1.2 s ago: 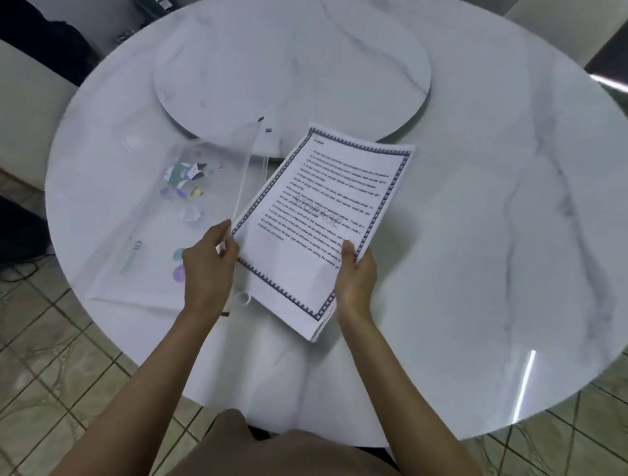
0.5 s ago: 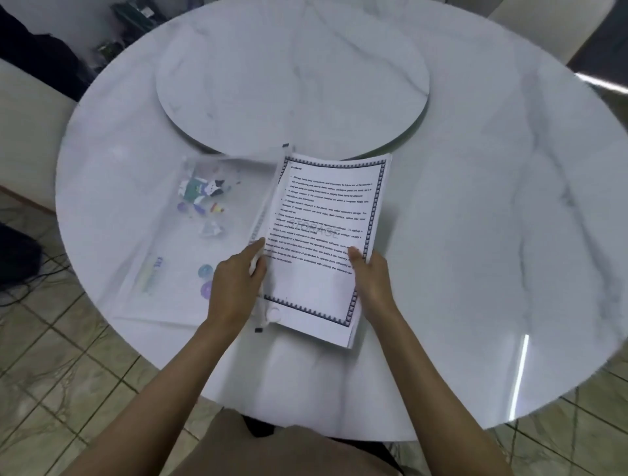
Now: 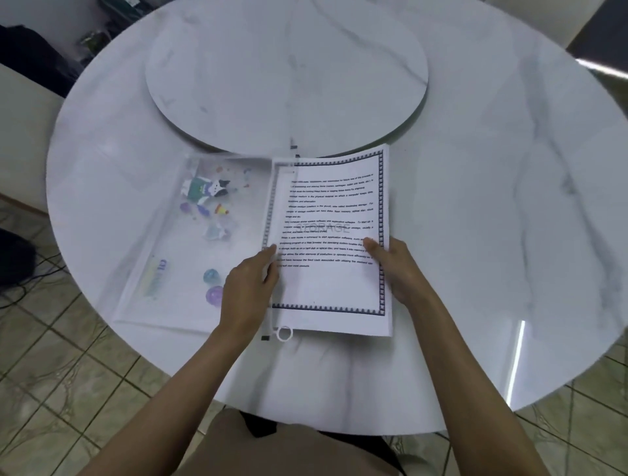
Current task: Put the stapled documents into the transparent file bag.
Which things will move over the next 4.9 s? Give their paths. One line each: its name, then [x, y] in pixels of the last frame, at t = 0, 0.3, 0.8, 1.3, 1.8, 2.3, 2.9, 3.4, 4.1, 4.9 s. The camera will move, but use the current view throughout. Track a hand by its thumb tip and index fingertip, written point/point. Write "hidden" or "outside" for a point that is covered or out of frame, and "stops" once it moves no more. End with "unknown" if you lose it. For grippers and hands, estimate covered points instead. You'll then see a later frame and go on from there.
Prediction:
stapled printed documents: [329, 240] [308, 244] [282, 250] [233, 239] [129, 198] [156, 222] [193, 239] [156, 211] [183, 260] [183, 260]
transparent zip file bag with cartoon print: [206, 240] [224, 248] [230, 251] [226, 248] [204, 210] [206, 233] [214, 247] [195, 219] [193, 244] [215, 263]
left hand: [272, 265]/[271, 245] [280, 270]/[281, 245] [175, 239]/[172, 219] [150, 217]/[165, 223] [120, 192]/[120, 186] [134, 207]/[133, 196] [153, 224]/[150, 212] [124, 210]/[123, 197] [238, 326]/[244, 297] [247, 337]/[253, 333]
right hand: [364, 237]/[356, 232] [344, 239]/[336, 234] [326, 246]/[322, 241] [296, 244]/[291, 236] [221, 218]/[220, 208] [261, 239]/[253, 235] [286, 308]/[287, 298] [268, 315]/[264, 325] [262, 300]/[254, 313] [282, 265]/[281, 280]

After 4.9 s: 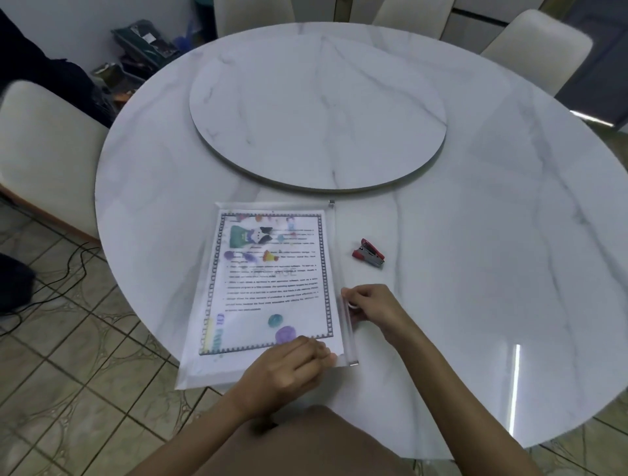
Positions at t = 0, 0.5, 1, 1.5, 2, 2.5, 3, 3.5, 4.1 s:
stapled printed documents: [270, 285] [270, 285] [307, 272] [313, 274] [328, 263] [372, 318] [382, 319] [396, 320] [344, 334]
transparent zip file bag with cartoon print: [272, 288] [280, 289] [309, 277] [315, 276] [325, 265] [357, 319] [367, 319] [381, 320] [338, 334]
left hand: [324, 361]/[331, 356] [329, 366]/[337, 359] [234, 257]/[207, 247] [255, 245]/[250, 244] [270, 236]/[260, 230] [314, 271]/[297, 265] [312, 278]/[300, 271] [317, 287]/[312, 285] [276, 304]/[256, 297]
right hand: [341, 289]/[339, 304] [349, 231]/[349, 246] [378, 224]/[371, 225] [383, 217]/[372, 218] [408, 205]/[396, 208] [453, 233]/[440, 235] [443, 267]/[433, 273] [441, 236]/[437, 242] [392, 219]/[387, 222]

